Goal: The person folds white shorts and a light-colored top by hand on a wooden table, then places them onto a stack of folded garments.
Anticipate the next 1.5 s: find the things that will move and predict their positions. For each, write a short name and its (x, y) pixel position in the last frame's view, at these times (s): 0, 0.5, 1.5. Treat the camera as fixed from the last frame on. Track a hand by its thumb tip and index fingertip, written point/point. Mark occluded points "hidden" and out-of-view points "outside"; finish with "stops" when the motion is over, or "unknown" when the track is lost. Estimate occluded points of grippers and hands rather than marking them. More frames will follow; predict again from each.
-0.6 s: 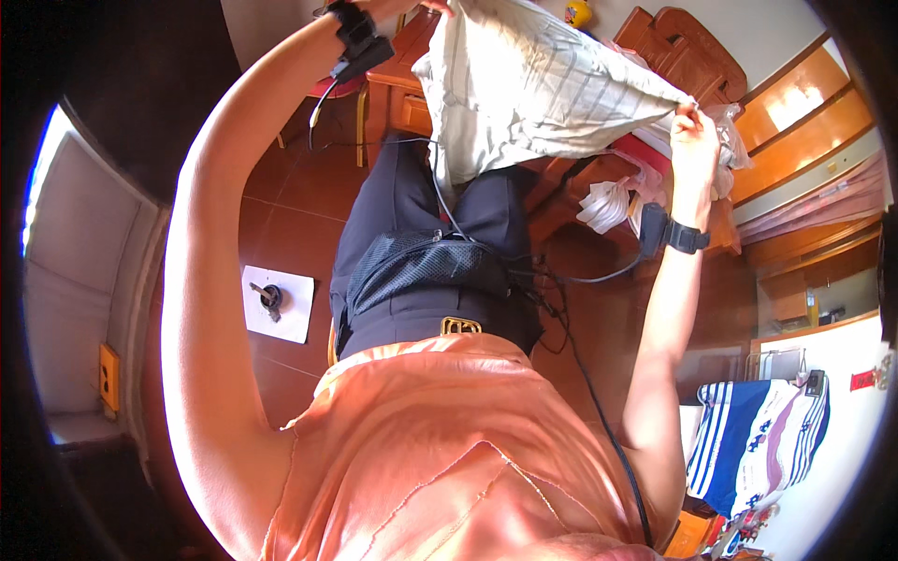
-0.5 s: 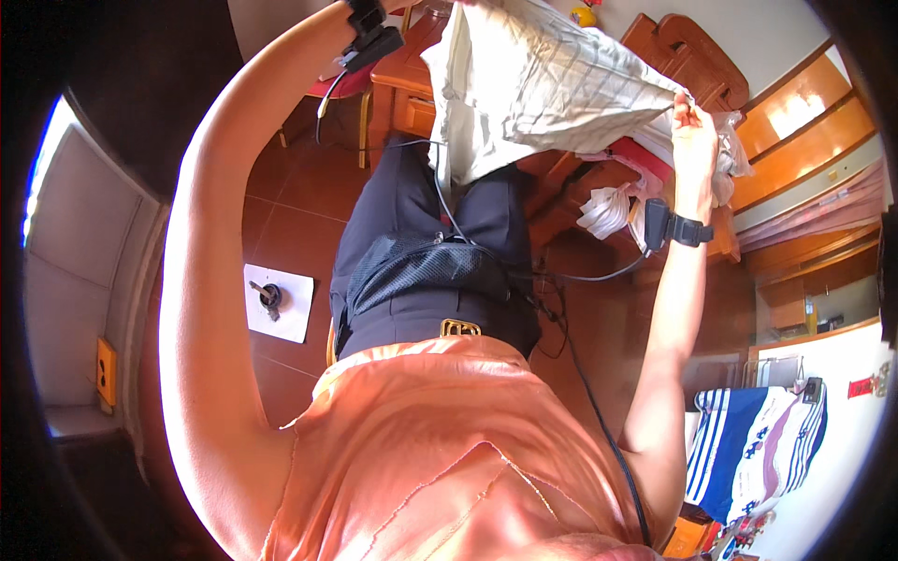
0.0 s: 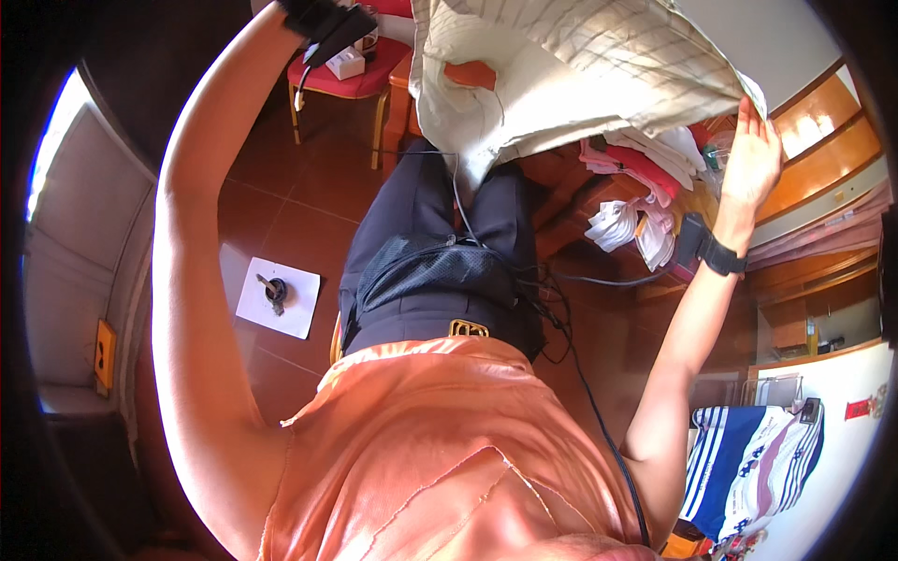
white striped shorts: (547, 73) (466, 194) (539, 177)
left hand: outside (390, 238)/(403, 229) (463, 167)/(473, 136)
right hand: (772, 121)/(760, 102) (590, 248)/(595, 252) (591, 137)/(587, 119)

